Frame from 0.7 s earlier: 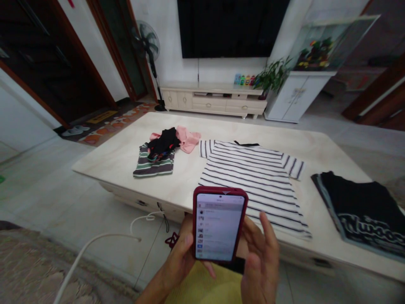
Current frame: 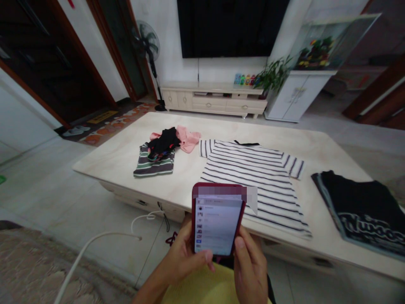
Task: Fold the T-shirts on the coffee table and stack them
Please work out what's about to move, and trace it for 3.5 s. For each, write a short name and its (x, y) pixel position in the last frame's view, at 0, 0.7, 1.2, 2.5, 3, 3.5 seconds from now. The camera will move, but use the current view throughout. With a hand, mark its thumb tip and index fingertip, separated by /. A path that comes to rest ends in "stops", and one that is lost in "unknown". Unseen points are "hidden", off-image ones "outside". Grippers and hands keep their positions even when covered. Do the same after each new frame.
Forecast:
left hand: (212, 254)/(212, 220) (210, 252)/(210, 216) (207, 252)/(208, 214) (209, 250)/(211, 217) (210, 247)/(212, 216) (208, 245)/(211, 214)

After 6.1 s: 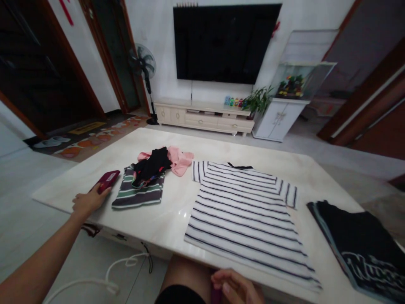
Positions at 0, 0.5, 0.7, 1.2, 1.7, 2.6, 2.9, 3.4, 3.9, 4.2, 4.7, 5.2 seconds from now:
white T-shirt with black stripes: (244, 215) (244, 215) (244, 215) (244, 215) (245, 205) (258, 211) (259, 211) (258, 212) (258, 210) (260, 210) (257, 216) (254, 211)
left hand: (114, 188)/(97, 183) (93, 200)/(96, 200) unknown

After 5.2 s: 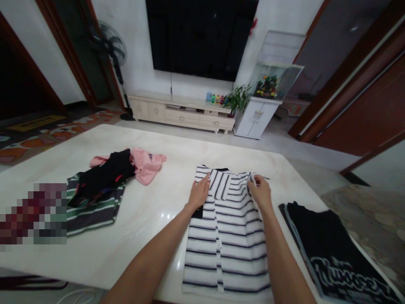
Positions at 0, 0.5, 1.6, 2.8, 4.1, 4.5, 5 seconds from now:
white T-shirt with black stripes: (225, 225) (217, 225) (214, 222) (216, 222) (216, 276) (216, 247) (215, 243)
left hand: (208, 183)/(209, 173) (207, 182)/(209, 175) (203, 185)/(206, 181) (221, 219)/(218, 200) outside (198, 207)/(200, 206) (201, 201)/(200, 200)
right hand: (247, 181)/(246, 179) (238, 230)/(240, 222) (219, 248)/(218, 229) (217, 255)/(220, 232) outside/(251, 297) (238, 216)/(235, 216) (236, 208)/(239, 209)

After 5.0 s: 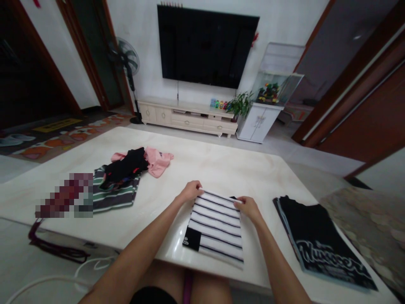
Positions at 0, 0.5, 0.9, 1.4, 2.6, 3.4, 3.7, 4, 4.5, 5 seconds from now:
white T-shirt with black stripes: (215, 227) (236, 221) (217, 267) (224, 264) (215, 245) outside (388, 248) (356, 241) (348, 270) (348, 270)
left hand: (204, 191)/(203, 190) (202, 200)/(207, 195) (209, 239)/(213, 226) (217, 232)/(216, 225) (189, 237)/(185, 215) (304, 252)/(285, 216) (307, 245)/(292, 216) (276, 243)/(267, 227) (138, 179)/(136, 174) (124, 178)/(126, 177)
right hand: (234, 199)/(237, 200) (259, 235)/(254, 227) (242, 221)/(238, 217) (242, 243)/(242, 250) (227, 234)/(231, 228) (342, 245)/(341, 240) unknown

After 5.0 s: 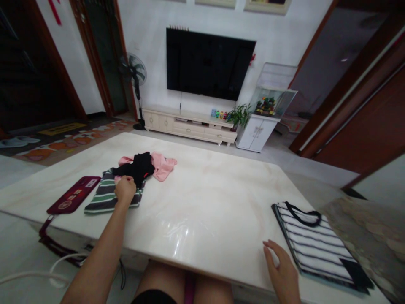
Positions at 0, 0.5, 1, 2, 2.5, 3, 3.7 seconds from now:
black T-shirt with colorful print: (135, 170) (193, 231) (196, 238) (232, 245) (248, 222) (247, 227) (216, 222)
left hand: (133, 180)/(134, 180) (221, 267)/(228, 262) (175, 223)/(177, 221) (217, 249)/(234, 229) (199, 183)/(207, 178) (185, 146)/(185, 145) (191, 232)/(194, 218)
right hand: (267, 250)/(265, 244) (227, 243)/(223, 232) (212, 233)/(211, 229) (232, 257)/(229, 238) (325, 240)/(312, 228) unknown

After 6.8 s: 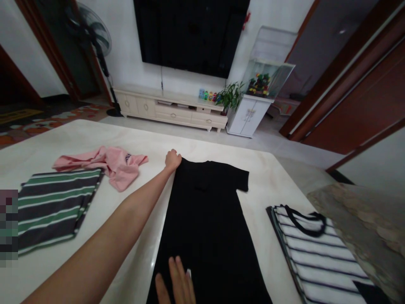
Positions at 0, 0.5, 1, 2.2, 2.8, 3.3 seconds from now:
black T-shirt with colorful print: (208, 228) (208, 227) (206, 228) (190, 229) (194, 235) (190, 233)
left hand: (182, 155)/(181, 155) (180, 156)/(179, 157) (196, 178)/(197, 170) (183, 167)/(183, 159) (186, 169)/(182, 159) (179, 172)/(174, 162)

